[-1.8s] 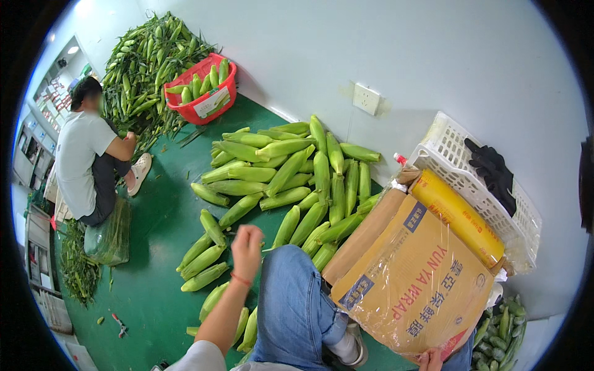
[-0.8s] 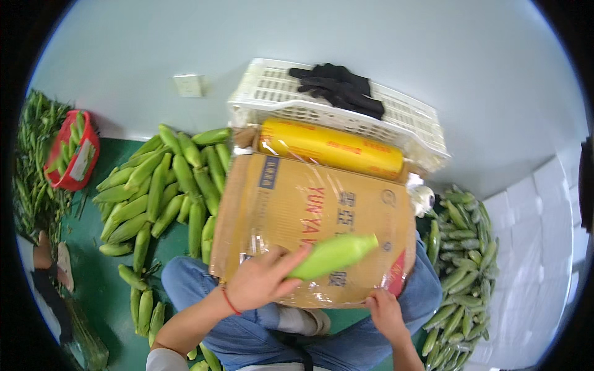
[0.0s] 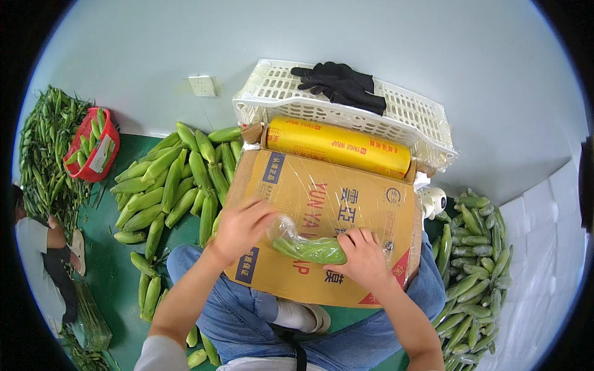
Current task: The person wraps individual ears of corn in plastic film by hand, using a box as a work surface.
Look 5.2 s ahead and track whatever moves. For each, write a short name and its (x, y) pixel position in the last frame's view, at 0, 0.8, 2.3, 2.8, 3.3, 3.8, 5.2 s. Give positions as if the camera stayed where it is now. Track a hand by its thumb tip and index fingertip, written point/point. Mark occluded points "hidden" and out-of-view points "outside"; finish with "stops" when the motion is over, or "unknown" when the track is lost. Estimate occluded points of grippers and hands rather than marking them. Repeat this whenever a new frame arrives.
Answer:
green ear of corn: (311, 249) (310, 225) (389, 297) hidden hidden hidden hidden
green ear of corn: (213, 215) (213, 215) (213, 215) (213, 215) (213, 215) (213, 215) (273, 233)
yellow roll of plastic film: (339, 147) (339, 147) (339, 147) (339, 147) (335, 147) (327, 145) (333, 144)
left hand: (275, 220)/(274, 217) (311, 206)/(313, 176) (347, 330)/(359, 303) (296, 252)/(297, 227) (278, 219)/(272, 210) (285, 213)/(287, 206) (246, 265)/(244, 234)
right hand: (329, 267)/(341, 241) (315, 243)/(327, 219) (400, 300)/(388, 285) (417, 243)/(421, 228) (402, 232)/(400, 231) (404, 225)/(401, 226) (367, 286)/(371, 289)

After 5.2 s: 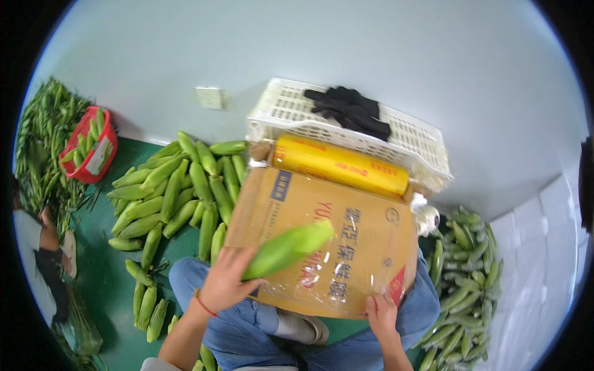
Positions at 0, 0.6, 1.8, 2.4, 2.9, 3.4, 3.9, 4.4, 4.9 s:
green ear of corn: (286, 249) (322, 267) (320, 292) (294, 309) (323, 331) (321, 328) (372, 326) (510, 284) hidden
left hand: (258, 280)/(259, 249) (308, 281)/(313, 255) (318, 297)/(317, 275) (316, 224)/(319, 198) (311, 297)/(314, 275) (254, 303)/(272, 314) (336, 356)/(345, 324) (327, 305)/(341, 284) (284, 210)/(283, 208)
right hand: (369, 300)/(372, 304) (340, 268)/(348, 255) (320, 303)/(331, 275) (310, 323)/(317, 296) (335, 321)/(302, 344) (349, 336)/(354, 316) (416, 305)/(419, 287) (492, 285)/(488, 279) (383, 246)/(385, 240)

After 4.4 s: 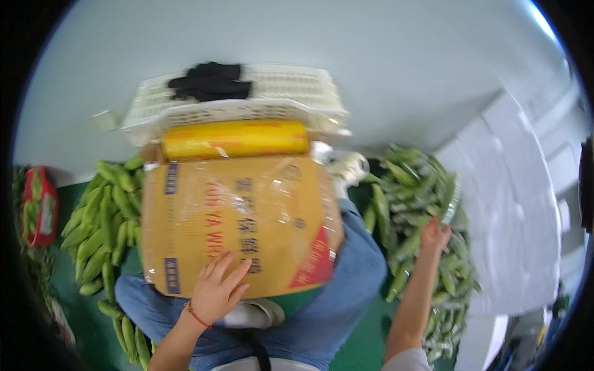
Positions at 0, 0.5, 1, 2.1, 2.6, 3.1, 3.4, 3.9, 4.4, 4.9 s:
green ear of corn: (124, 254) (124, 254) (124, 254) (226, 264) (211, 246) (216, 237) (230, 286) (202, 224) (263, 323) (227, 301)
yellow roll of plastic film: (236, 139) (236, 139) (236, 139) (236, 139) (236, 139) (236, 139) (211, 145) stops
left hand: (233, 287)/(234, 262) (163, 207)/(161, 205) (113, 266)/(110, 262) (195, 286)/(197, 258) (189, 279)/(178, 266) (209, 225)/(206, 225) (230, 296)/(214, 264) (203, 199)/(197, 177) (229, 293)/(226, 268) (176, 287)/(177, 278)
right hand: (427, 210)/(419, 206) (274, 207)/(274, 201) (296, 277)/(299, 274) (291, 280)/(293, 277) (237, 258)/(240, 230) (235, 256)/(233, 229) (242, 296)/(241, 269) (211, 244)/(207, 214) (255, 288)/(241, 316) (254, 305)/(250, 289)

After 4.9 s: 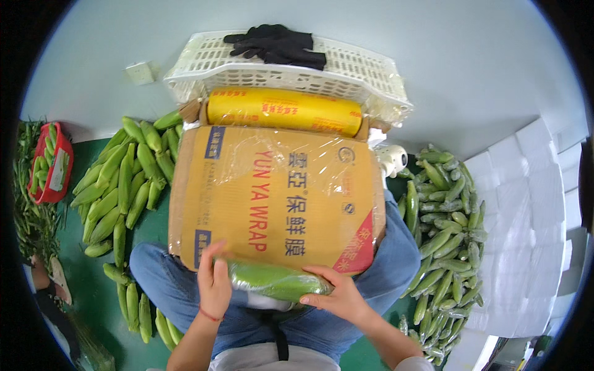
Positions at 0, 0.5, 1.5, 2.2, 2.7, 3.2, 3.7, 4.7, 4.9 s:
green ear of corn: (277, 281) (370, 280) hidden hidden hidden hidden hidden hidden hidden
green ear of corn: (167, 219) (167, 219) (167, 219) (176, 230) (155, 176) (290, 228) (267, 213) (270, 215) (281, 244)
left hand: (221, 258)/(225, 248) (333, 314)/(340, 285) (231, 166)/(231, 159) (181, 206)/(171, 198) (162, 198)/(149, 172) (293, 247)/(303, 217) (167, 182)/(170, 185) (274, 196)/(265, 196) (280, 244)/(276, 220)
right hand: (306, 290)/(305, 272) (409, 253)/(402, 236) (333, 179)/(334, 173) (347, 253)/(347, 246) (346, 256)/(347, 255) (354, 237)/(353, 233) (293, 208)/(301, 195) (289, 200)/(300, 202) (287, 235)/(302, 230)

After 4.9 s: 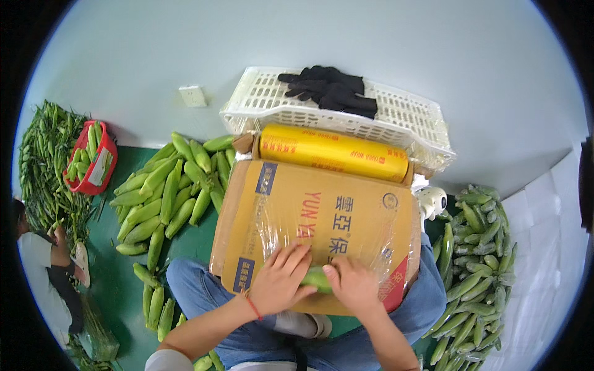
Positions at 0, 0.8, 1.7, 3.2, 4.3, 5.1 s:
green ear of corn: (316, 278) (305, 246) (305, 336) (524, 222) hidden hidden
green ear of corn: (222, 248) (222, 248) (222, 248) (222, 248) (222, 248) (188, 204)
left hand: (314, 278)/(313, 256) (316, 213)/(318, 188) (295, 300)/(309, 279) (294, 290)/(296, 268) (222, 263)/(224, 253) (180, 235)/(180, 218)
right hand: (322, 270)/(337, 266) (312, 270)/(315, 242) (326, 317)/(286, 345) (512, 241)/(510, 239) (374, 302)/(376, 297) (363, 302)/(365, 298)

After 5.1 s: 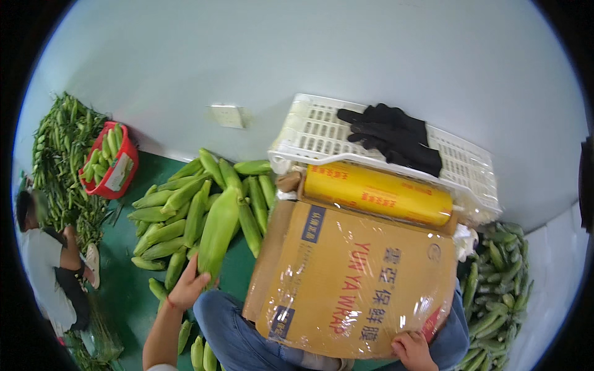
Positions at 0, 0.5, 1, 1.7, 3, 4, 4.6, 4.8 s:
green ear of corn: (218, 234) (371, 316) (356, 299) (356, 333) (337, 364) (448, 344) hidden hidden
left hand: (212, 274)/(211, 253) (326, 327)/(347, 304) (293, 312)/(291, 299) (350, 334)/(354, 302) (303, 319)/(311, 318) outside/(407, 352) (318, 270)/(319, 254) (317, 239)/(315, 235)
right hand: (394, 345)/(396, 341) (401, 345)/(404, 345) (371, 314)/(389, 290) (358, 343)/(371, 317) outside/(342, 365) (422, 360)/(425, 339) (411, 302)/(417, 286) (409, 265)/(411, 259)

